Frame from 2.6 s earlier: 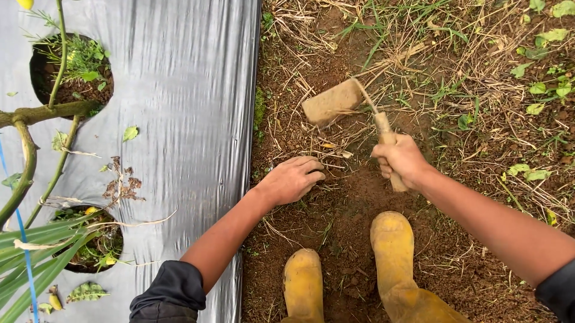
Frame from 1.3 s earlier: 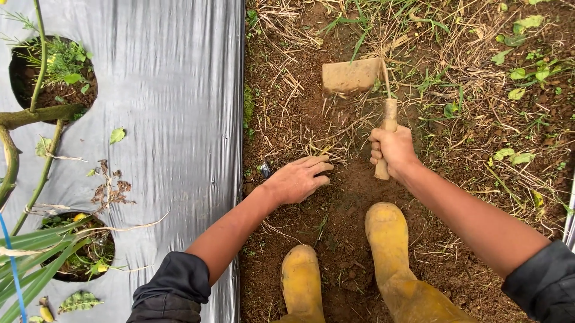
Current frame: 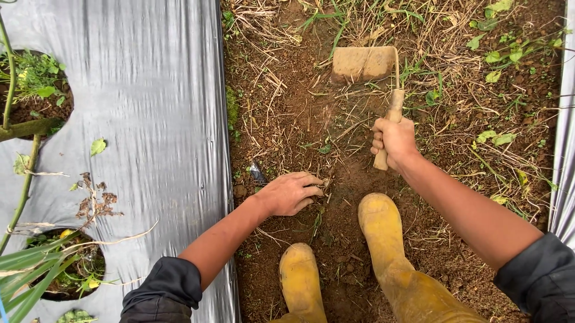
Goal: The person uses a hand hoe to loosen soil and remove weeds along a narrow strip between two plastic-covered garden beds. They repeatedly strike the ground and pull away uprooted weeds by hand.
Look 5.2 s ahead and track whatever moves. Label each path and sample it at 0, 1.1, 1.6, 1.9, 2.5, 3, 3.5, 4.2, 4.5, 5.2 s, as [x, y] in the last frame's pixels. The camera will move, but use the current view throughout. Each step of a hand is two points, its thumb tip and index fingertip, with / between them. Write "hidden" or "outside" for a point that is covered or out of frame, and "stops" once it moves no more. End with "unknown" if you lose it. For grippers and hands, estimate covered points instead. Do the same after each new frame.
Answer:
hand hoe with wooden handle: [376, 63] [382, 65] [384, 64] [373, 66] [356, 92] [357, 108] [363, 102] [374, 85] [366, 111] [349, 140]
left hand: [311, 200]/[321, 196] [312, 213]/[316, 206] [317, 212]/[319, 204] [318, 211]/[320, 201] [320, 204]/[324, 194] [322, 190]/[325, 182] [327, 175]/[335, 170] [320, 179]/[331, 174] [321, 177]/[331, 171] [329, 177]/[345, 167]
right hand: [373, 128]/[378, 126] [382, 132]/[386, 131] [381, 134]/[382, 130] [382, 133]/[382, 129] [365, 160]/[367, 158] [367, 173]/[371, 172] [370, 170]/[374, 169] [379, 150]/[380, 148] [370, 180]/[373, 179] [356, 208]/[359, 208]

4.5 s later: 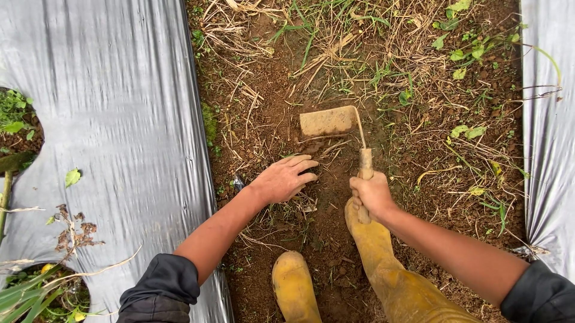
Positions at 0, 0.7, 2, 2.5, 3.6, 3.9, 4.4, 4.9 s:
hand hoe with wooden handle: [341, 119] [327, 148] [335, 129] [332, 144] [328, 158] [333, 126] [306, 133] [277, 130]
left hand: [303, 186]/[313, 180] [310, 186]/[325, 175] [298, 197]/[320, 193] [299, 197]/[321, 190] [301, 202]/[327, 187] [301, 203]/[326, 193] [284, 222]/[308, 220] [285, 243]/[299, 231]
right hand: [350, 186]/[352, 186] [339, 214]/[341, 214] [351, 191]/[354, 192] [346, 207]/[349, 208] [341, 226]/[344, 224] [342, 188]/[343, 186] [331, 193]/[335, 191] [301, 194]/[305, 192]

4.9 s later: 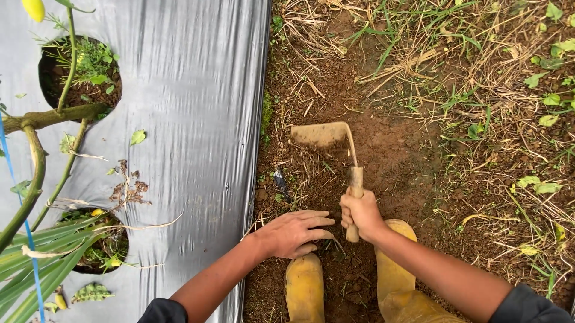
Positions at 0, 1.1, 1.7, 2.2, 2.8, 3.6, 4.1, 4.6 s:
hand hoe with wooden handle: [332, 133] [336, 145] [345, 122] [315, 124] [311, 117] [322, 187] [357, 133] [355, 120]
left hand: [314, 247]/[331, 239] [312, 221]/[328, 212] [312, 213]/[328, 202] [313, 252]/[318, 231] [332, 259]/[340, 247] [326, 270]/[346, 252] [324, 238]/[351, 204] [302, 276]/[307, 252]
right hand: [340, 202]/[346, 201] [363, 210]/[367, 210] [367, 185]/[373, 185] [349, 183]/[354, 178] [334, 185]/[340, 182] [367, 244]/[371, 249] [378, 205]/[384, 204] [371, 191]/[380, 190]

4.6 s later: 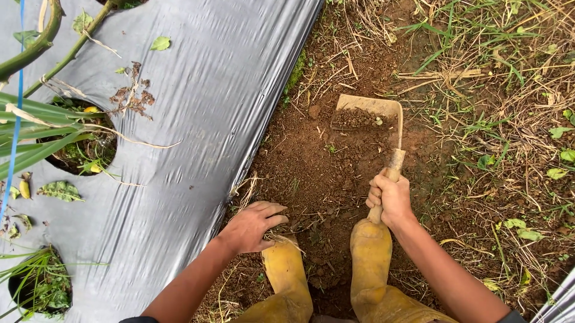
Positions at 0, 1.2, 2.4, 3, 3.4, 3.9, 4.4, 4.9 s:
hand hoe with wooden handle: [380, 108] [310, 166] [310, 138] [293, 153] [312, 133] [288, 167] [369, 144] [376, 133]
left hand: [275, 242]/[287, 221] [298, 236]/[308, 228] [246, 197]/[254, 179] [260, 203]/[253, 213] [259, 209]/[252, 217] [244, 245]/[237, 253] [280, 218]/[291, 214] [287, 229]/[293, 222]
right hand: [370, 182]/[380, 184] [355, 219]/[362, 222] [337, 205]/[340, 205] [314, 220]/[317, 219] [320, 208]/[321, 208] [314, 230]/[317, 230] [370, 216]/[372, 216] [371, 205]/[379, 209]

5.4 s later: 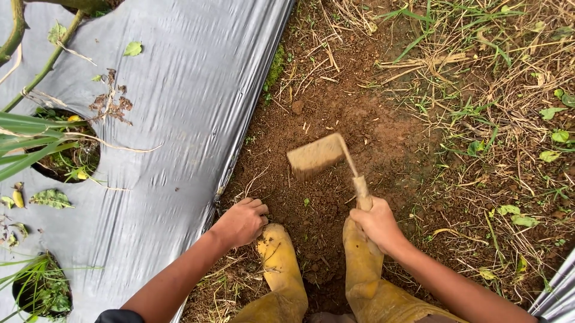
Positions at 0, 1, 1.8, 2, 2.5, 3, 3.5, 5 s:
hand hoe with wooden handle: [327, 151] [538, 81] [504, 98] [505, 101] [484, 134] [499, 103] [473, 122] [526, 160]
left hand: [262, 226]/[259, 226] [299, 103]/[295, 112] [501, 105]/[489, 110] [484, 142]/[474, 145] [430, 174]/[421, 178] [409, 172]/[409, 170] [391, 170]/[398, 172] [459, 161]/[461, 167]
right hand: [352, 216]/[357, 219] [491, 156]/[493, 154] [474, 168]/[472, 169] [464, 175]/[463, 177] [446, 201]/[445, 204] [451, 168]/[451, 173] [431, 188]/[430, 192] [457, 210]/[452, 208]

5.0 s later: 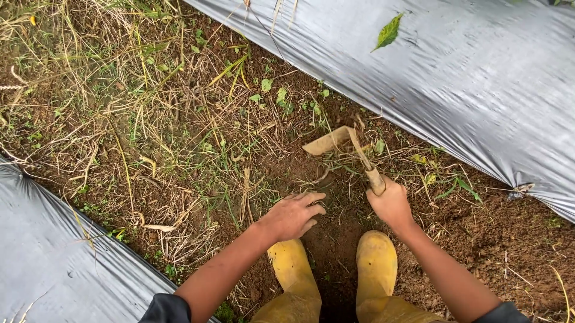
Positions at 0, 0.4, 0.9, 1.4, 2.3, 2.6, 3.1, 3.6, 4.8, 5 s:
hand hoe with wooden handle: [336, 137] [332, 90] [344, 126] [366, 154] [360, 178] [344, 134] [344, 178] [402, 194] [348, 186] [388, 196]
left hand: [314, 222]/[321, 215] [317, 226]/[325, 221] [311, 220]/[320, 213] [305, 221]/[314, 215] [317, 227]/[326, 221] [316, 235]/[325, 229] [323, 242]/[336, 239] [349, 224]/[366, 230] [352, 238]/[364, 242] [374, 240]/[389, 244]
right hand: [369, 196]/[369, 195] [357, 158]/[360, 161] [365, 189]/[369, 192] [380, 220]/[385, 225] [375, 246]/[377, 254] [362, 198]/[364, 203] [388, 234]/[392, 238] [442, 270]/[447, 274] [405, 229]/[404, 231] [445, 255]/[444, 256]

